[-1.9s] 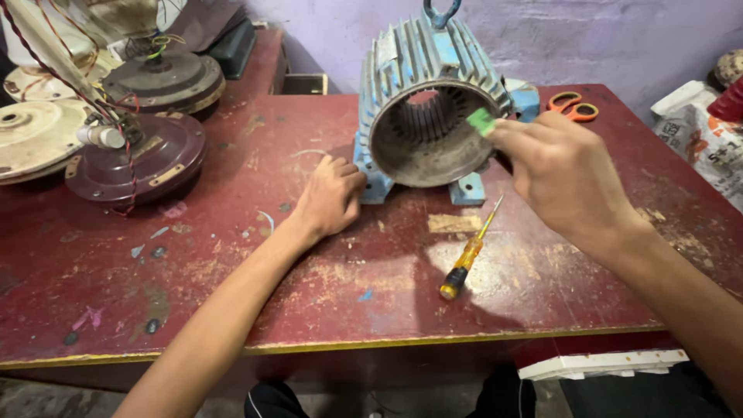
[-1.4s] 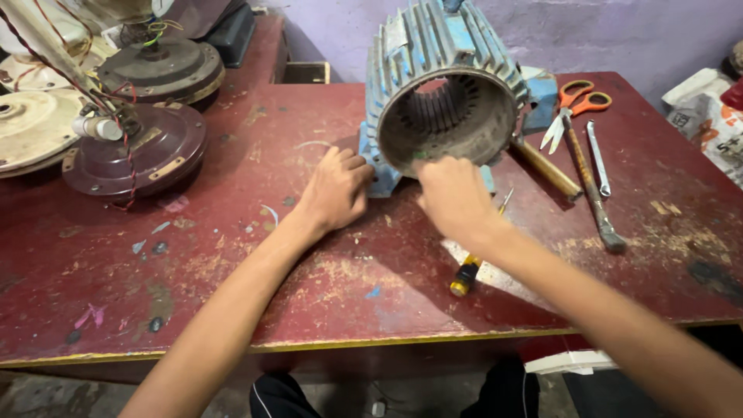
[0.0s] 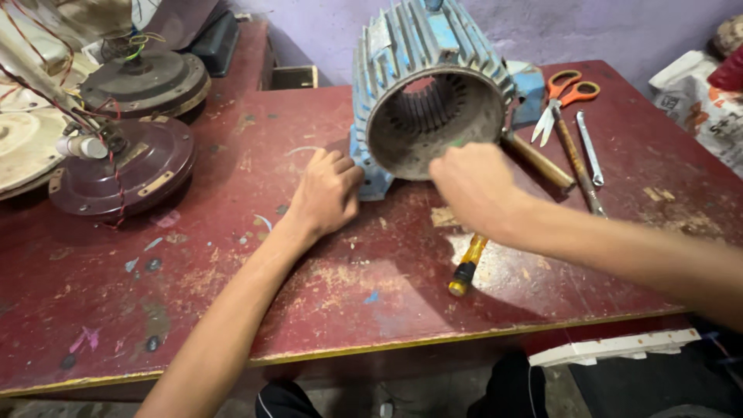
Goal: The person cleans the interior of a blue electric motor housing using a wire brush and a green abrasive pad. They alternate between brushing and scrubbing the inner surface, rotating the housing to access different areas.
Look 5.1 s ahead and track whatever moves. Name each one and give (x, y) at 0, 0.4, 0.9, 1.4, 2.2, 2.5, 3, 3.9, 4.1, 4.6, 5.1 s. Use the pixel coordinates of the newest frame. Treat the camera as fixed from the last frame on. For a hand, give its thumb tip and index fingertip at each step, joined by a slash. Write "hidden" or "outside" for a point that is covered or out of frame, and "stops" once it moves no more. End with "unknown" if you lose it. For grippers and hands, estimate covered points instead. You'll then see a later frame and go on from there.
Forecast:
green abrasive strip: (455, 145) hidden hidden hidden hidden hidden (419, 175) (477, 173) (506, 175) (513, 190) (513, 190)
left hand: (354, 189)/(354, 185) (352, 189)/(351, 185) (351, 141)/(313, 103) (357, 168)/(346, 155) (339, 151)/(325, 166) (348, 168)/(375, 132) (332, 156)/(358, 112) (338, 167)/(345, 96) (342, 174)/(367, 108) stops
right hand: (463, 177)/(466, 179) (435, 177)/(427, 172) (411, 165)/(393, 148) (449, 199)/(449, 185) (404, 186)/(390, 160) (472, 187)/(470, 180) (414, 195)/(405, 162) (507, 195)/(480, 166) (515, 197)/(505, 174) (531, 137)/(533, 125) (560, 168)/(594, 169)

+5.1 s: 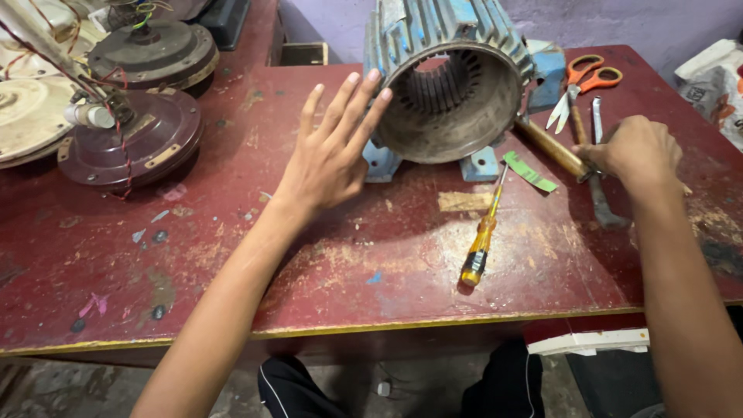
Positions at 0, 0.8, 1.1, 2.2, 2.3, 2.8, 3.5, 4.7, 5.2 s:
long brush with orange handle: (587, 160) (655, 143) (548, 170) (542, 96) (553, 97) (556, 103) (575, 115) (547, 139) (499, 143)
right hand: (577, 156)/(613, 159) (648, 159)/(655, 148) (510, 148)/(503, 132) (503, 126)/(482, 128) (487, 109)/(476, 97) (493, 106)/(485, 103) (511, 137)/(500, 125) (507, 158)/(494, 149) (496, 141)/(478, 143)

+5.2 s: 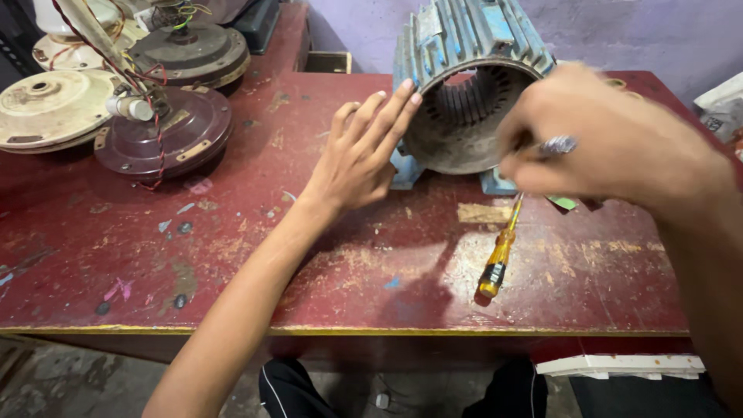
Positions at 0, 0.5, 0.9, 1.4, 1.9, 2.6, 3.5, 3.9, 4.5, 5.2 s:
long brush with orange handle: (536, 152) (519, 112) (547, 135) (536, 129) (574, 128) (610, 142) (602, 194) (606, 146) (647, 114) (619, 115)
right hand: (523, 152)/(504, 154) (521, 129)/(508, 119) (519, 155)/(500, 150) (492, 149)/(475, 142) (498, 134)/(489, 120) (538, 110)/(534, 111) (537, 162)/(521, 161) (530, 112)/(512, 112) (548, 121)/(535, 119) (539, 113)/(530, 112)

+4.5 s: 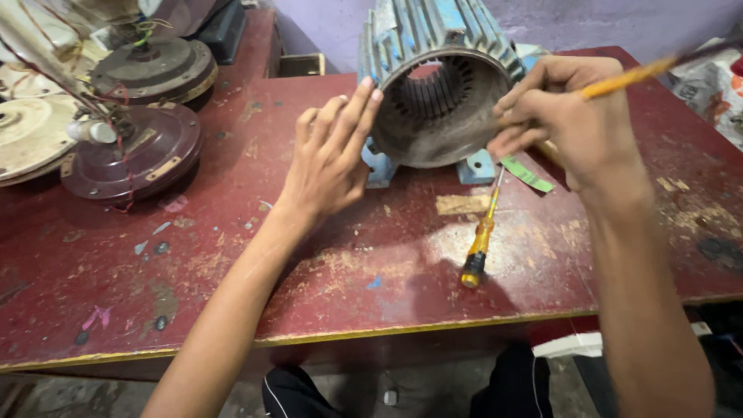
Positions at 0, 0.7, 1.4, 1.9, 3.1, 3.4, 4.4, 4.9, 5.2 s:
long brush with orange handle: (592, 92) (565, 95) (585, 143) (516, 127) (585, 117) (541, 169) (563, 183) stops
left hand: (354, 161)/(372, 93) (356, 164)/(374, 95) (354, 161)/(371, 93) (355, 163)/(372, 94) (167, 81)/(192, 74) (199, 59)/(213, 61) (233, 46)/(280, 43) (283, 89)/(302, 83) (361, 121)/(323, 78)
right hand: (506, 107)/(494, 107) (497, 100)/(487, 100) (528, 85)/(512, 100) (458, 130)/(449, 139) (543, 116)/(568, 106) (526, 176)/(532, 158) (461, 183)/(420, 140) (433, 160)/(423, 167) (457, 178)/(443, 181)

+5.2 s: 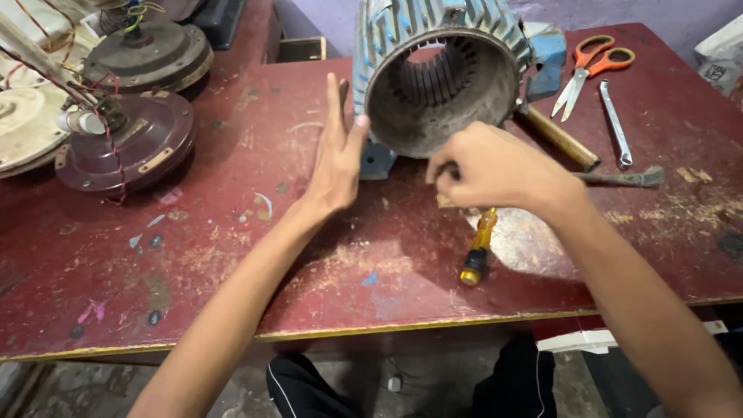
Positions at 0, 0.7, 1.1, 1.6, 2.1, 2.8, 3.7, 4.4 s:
green abrasive strip: (525, 168) (524, 164) (547, 140) (596, 87) hidden hidden (408, 133) (415, 146)
left hand: (362, 120)/(324, 76) (379, 145)/(354, 94) (382, 148)/(353, 95) (387, 153)/(356, 94) (388, 155)/(353, 96) stops
right hand: (462, 181)/(448, 183) (520, 163)/(535, 139) (560, 110)/(552, 90) (579, 73)/(601, 50) (425, 160)/(410, 147) (407, 170)/(421, 156) (419, 148)/(412, 129) (413, 154)/(416, 132)

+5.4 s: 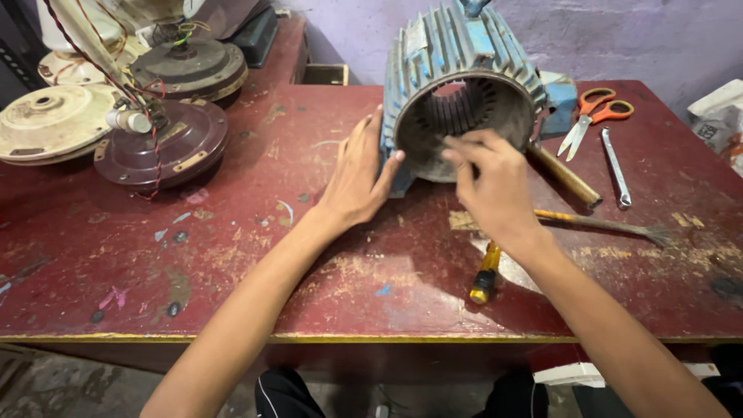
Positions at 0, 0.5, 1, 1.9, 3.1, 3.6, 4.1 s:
left hand: (397, 156)/(375, 107) (403, 154)/(376, 106) (401, 149)/(383, 113) (390, 138)/(381, 112) (383, 137)/(379, 111) (352, 114)/(347, 128) (372, 89)/(368, 73)
right hand: (453, 153)/(448, 137) (438, 178)/(418, 162) (429, 157)/(418, 147) (421, 140)/(414, 135) (414, 152)/(410, 146) (414, 144)/(412, 141) (418, 165)/(414, 166)

